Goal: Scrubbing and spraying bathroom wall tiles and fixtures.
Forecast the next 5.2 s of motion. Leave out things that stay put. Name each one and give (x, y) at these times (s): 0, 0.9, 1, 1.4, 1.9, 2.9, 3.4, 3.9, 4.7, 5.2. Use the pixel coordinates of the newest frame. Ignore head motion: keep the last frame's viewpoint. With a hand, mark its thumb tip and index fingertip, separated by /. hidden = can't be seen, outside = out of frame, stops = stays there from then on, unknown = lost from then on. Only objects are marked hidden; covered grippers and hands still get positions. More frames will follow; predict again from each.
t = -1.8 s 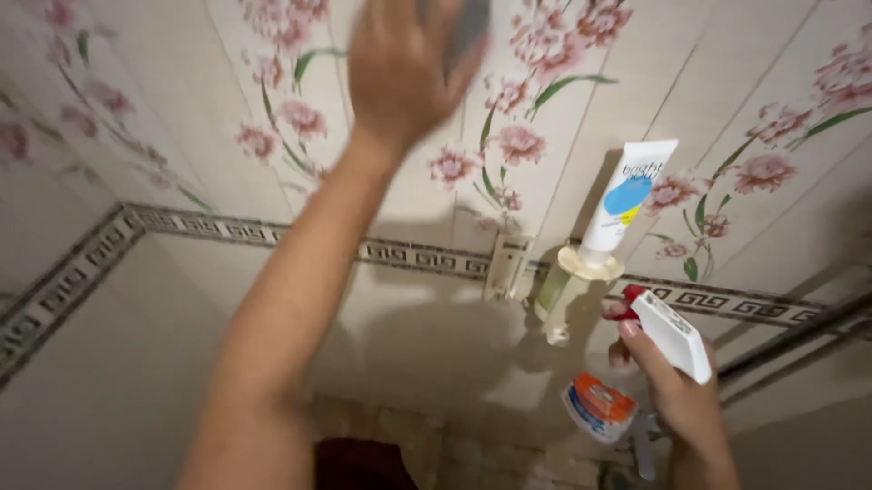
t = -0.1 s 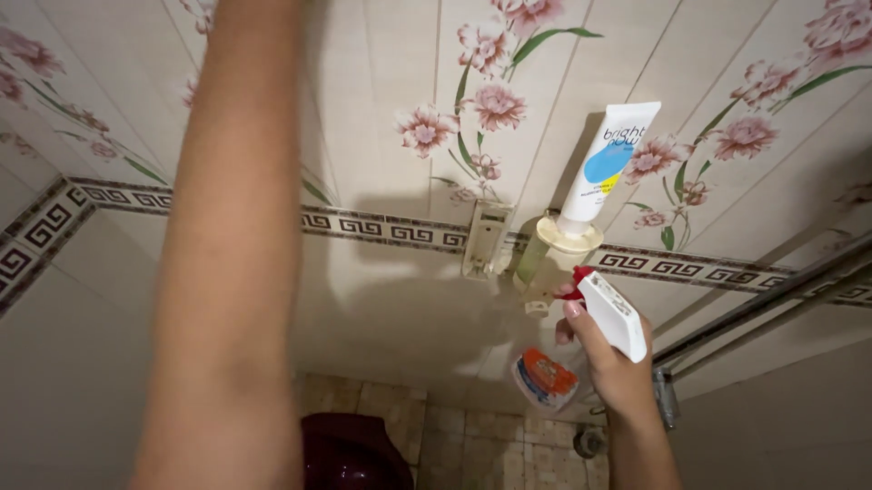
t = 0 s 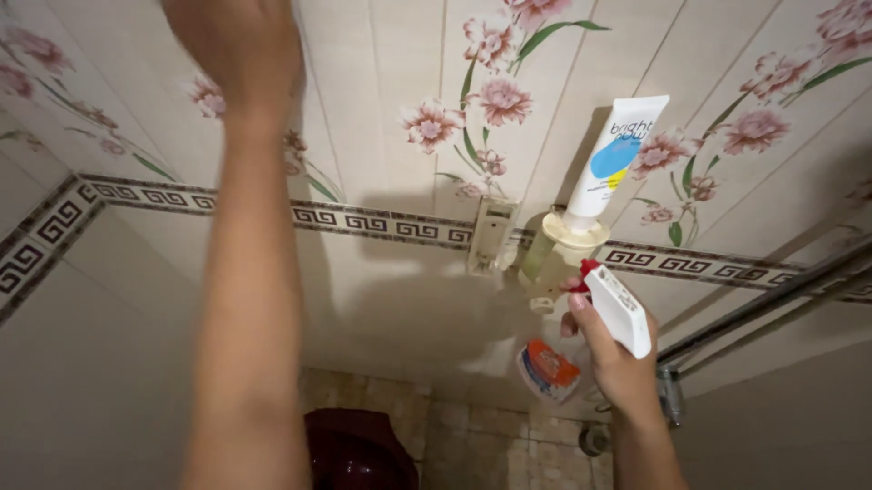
gray scrub brush: hidden (345, 241) (344, 240) (307, 194) (453, 253) (453, 208) (464, 243) (365, 129) (343, 157) hidden
spray bottle with white and red trigger head: (582, 340) (513, 301) (521, 307) (566, 344) (600, 352) (603, 366) (613, 370) (598, 373) stops
right hand: (578, 299)/(572, 282) (489, 259)/(490, 251) (501, 264)/(501, 252) (554, 306)/(551, 295) (589, 317)/(583, 303) (593, 334)/(588, 316) (602, 337)/(597, 318) (585, 344)/(578, 330) stops

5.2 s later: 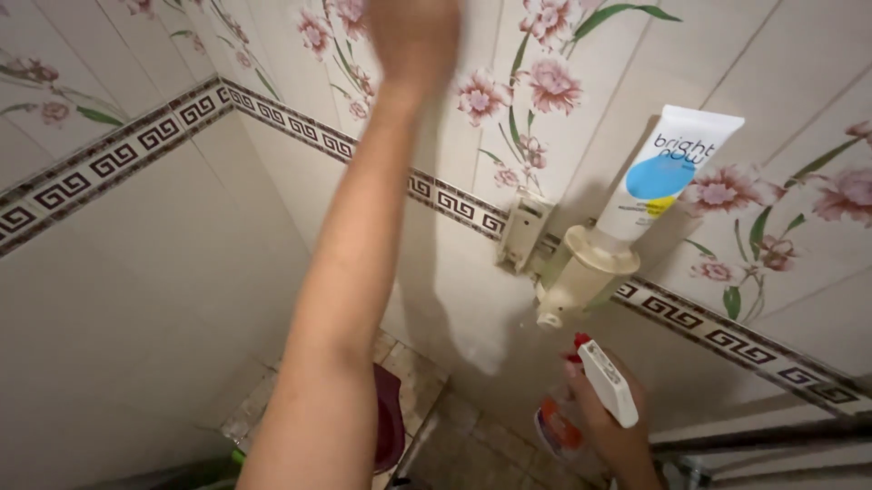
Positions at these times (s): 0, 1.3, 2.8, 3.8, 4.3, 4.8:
gray scrub brush: hidden (304, 133) hidden (482, 212) (396, 20) (403, 223)
spray bottle with white and red trigger head: (582, 404) (499, 343) (532, 355) (531, 355) (521, 360) (511, 358)
right hand: (572, 368)/(570, 353) (492, 314)/(496, 297) (527, 326)/(529, 312) (526, 328)/(531, 311) (517, 332)/(520, 318) (506, 329)/(516, 310)

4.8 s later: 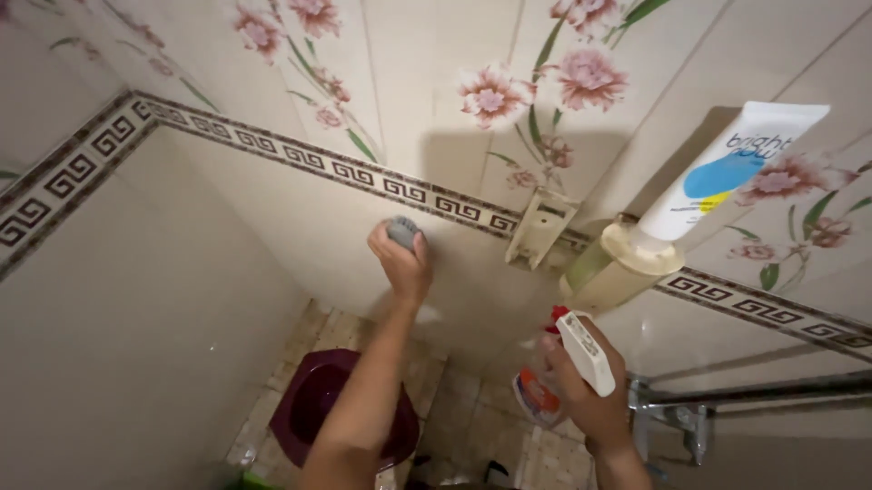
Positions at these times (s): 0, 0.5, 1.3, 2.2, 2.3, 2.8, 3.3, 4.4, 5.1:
gray scrub brush: (402, 234) (403, 344) (407, 378) (474, 301) (468, 291) (443, 218) (463, 277) (461, 232) (498, 217)
spray bottle with white and red trigger head: (560, 373) (505, 348) (526, 380) (570, 417) (566, 415) (543, 414) (541, 414) (523, 441) (509, 447)
left hand: (422, 233)/(387, 220) (384, 321)/(390, 324) (383, 363)/(385, 359) (474, 305)/(476, 297) (467, 297)/(476, 287) (462, 225)/(431, 205) (463, 292)/(469, 271) (472, 246)/(481, 235) (497, 238)/(508, 207)
right hand: (549, 343)/(554, 319) (487, 311)/(489, 302) (503, 346)/(505, 343) (544, 391)/(544, 382) (541, 389)/(542, 380) (516, 391)/(518, 385) (521, 389)/(520, 379) (501, 413)/(505, 401) (489, 419)/(493, 407)

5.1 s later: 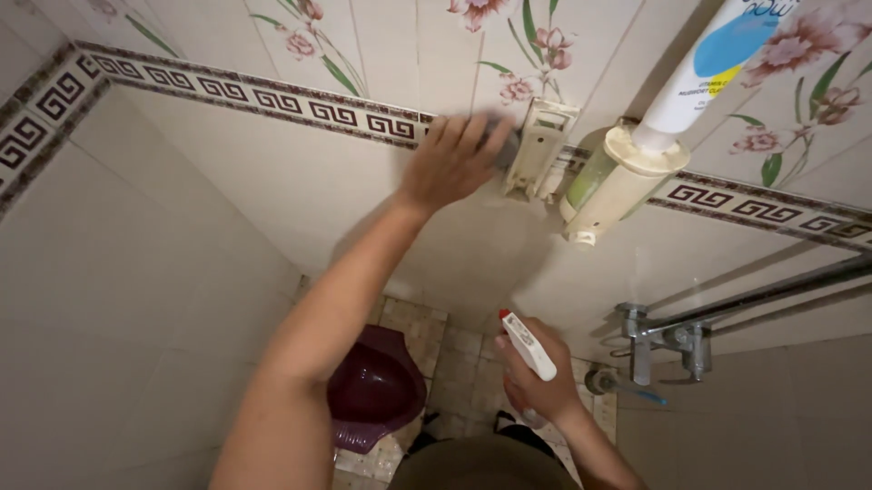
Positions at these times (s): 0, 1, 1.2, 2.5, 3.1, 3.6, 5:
gray scrub brush: (496, 140) (463, 182) (423, 64) (468, 176) (471, 250) (512, 333) (545, 348)
spray bottle with white and red trigger head: (525, 367) (536, 369) (539, 365) (535, 355) (570, 371) (566, 388) (504, 412)
left hand: (495, 164)/(506, 126) (458, 190)/(475, 176) (423, 77)/(410, 43) (478, 185)/(463, 165) (480, 255)/(464, 231) (485, 317)/(501, 305) (521, 402)/(475, 377)
right hand: (503, 344)/(505, 333) (517, 341)/(518, 328) (519, 336)/(524, 326) (516, 333)/(520, 321) (559, 351)/(557, 333) (557, 364)/(546, 335) (551, 404)/(545, 341)

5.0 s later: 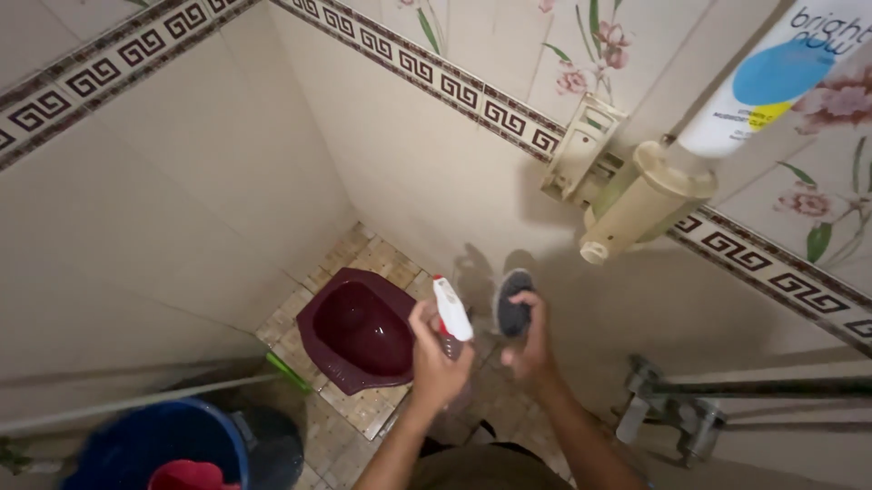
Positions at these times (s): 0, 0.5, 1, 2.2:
gray scrub brush: (514, 304) (538, 328) (552, 340) (456, 207)
spray bottle with white and red trigger head: (452, 340) (450, 301) (473, 310) (323, 326)
left hand: (472, 340)/(438, 300) (467, 294)/(462, 272) (484, 309)/(484, 284) (339, 329)/(343, 299)
right hand: (497, 351)/(518, 301) (520, 334)/(550, 332) (536, 338)/(545, 316) (449, 220)/(430, 202)

